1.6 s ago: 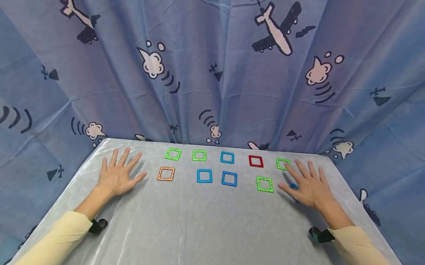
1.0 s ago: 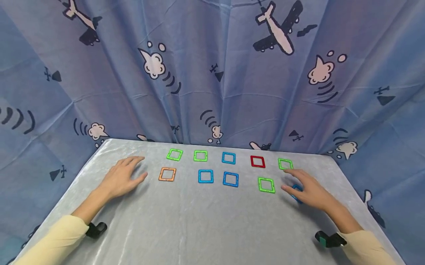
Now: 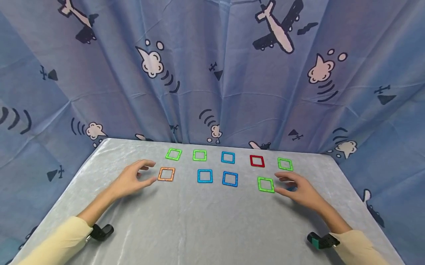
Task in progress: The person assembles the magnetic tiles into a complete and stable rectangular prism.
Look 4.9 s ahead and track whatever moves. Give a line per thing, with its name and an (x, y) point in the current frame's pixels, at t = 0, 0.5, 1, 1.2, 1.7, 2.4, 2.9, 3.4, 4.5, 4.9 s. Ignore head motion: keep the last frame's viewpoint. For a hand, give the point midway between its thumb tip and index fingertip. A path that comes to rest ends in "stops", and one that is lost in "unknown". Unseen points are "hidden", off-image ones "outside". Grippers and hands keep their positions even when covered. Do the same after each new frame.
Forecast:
left hand: (164, 171) (181, 172) (189, 173) (192, 175) (197, 174) (208, 174) (210, 175) (210, 176) (212, 177) (214, 177)
right hand: (281, 181) (265, 178) (257, 177) (255, 178) (247, 178) (240, 178) (239, 180) (239, 180) (238, 180) (236, 180)

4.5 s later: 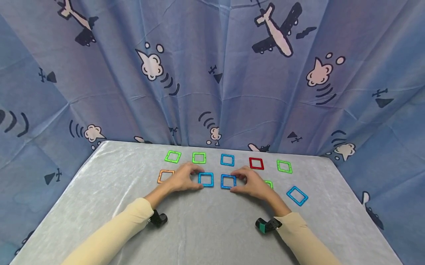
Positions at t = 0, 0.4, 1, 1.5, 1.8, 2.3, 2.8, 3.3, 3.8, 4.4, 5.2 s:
left hand: (212, 179) (214, 179) (215, 180) (215, 182) (215, 182) (215, 181) (195, 180) (178, 177) (170, 179) (174, 181) (174, 180)

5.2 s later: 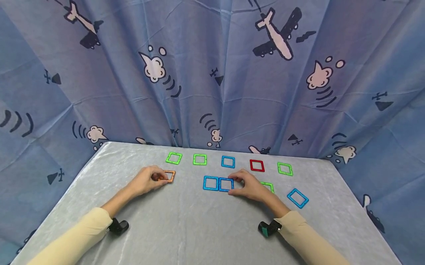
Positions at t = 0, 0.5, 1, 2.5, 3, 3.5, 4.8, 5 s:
orange and blue square magnetic tile: (167, 176) (164, 172) (165, 172) (177, 175) (184, 175) (190, 176) (198, 177) (199, 178)
left hand: (175, 181) (174, 173) (173, 169) (184, 170) (191, 170) (197, 171) (205, 172) (206, 173)

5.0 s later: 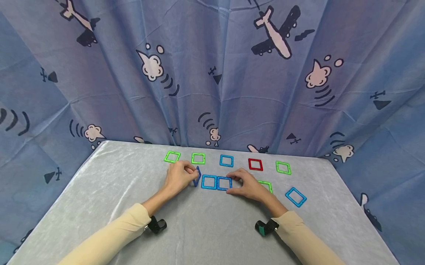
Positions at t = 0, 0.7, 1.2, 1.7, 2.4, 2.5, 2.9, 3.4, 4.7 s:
right hand: (233, 184) (233, 184) (233, 184) (233, 184) (233, 184) (233, 184) (233, 184) (234, 184) (263, 184)

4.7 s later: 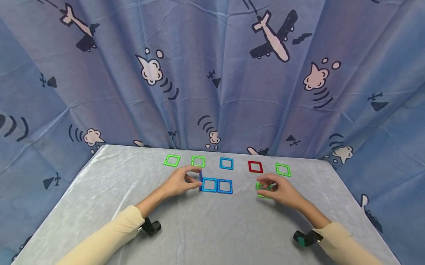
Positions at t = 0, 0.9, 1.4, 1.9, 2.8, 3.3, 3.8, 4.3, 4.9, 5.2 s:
green square magnetic tile: (264, 191) (264, 191) (264, 191) (264, 191) (263, 188) (260, 186) (254, 183) (248, 180) (241, 181) (236, 182)
right hand: (264, 187) (272, 197) (271, 196) (269, 196) (266, 194) (264, 191) (259, 186) (256, 182) (248, 181) (244, 181)

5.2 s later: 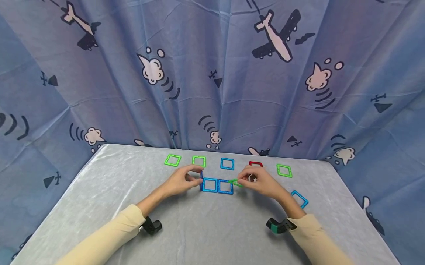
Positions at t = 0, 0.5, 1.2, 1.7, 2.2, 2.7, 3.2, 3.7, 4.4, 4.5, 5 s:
green square magnetic tile: (237, 183) (231, 187) (222, 190) (217, 190) (213, 189) (210, 189) stops
right hand: (245, 182) (239, 183) (227, 186) (222, 185) (218, 183) (214, 184) stops

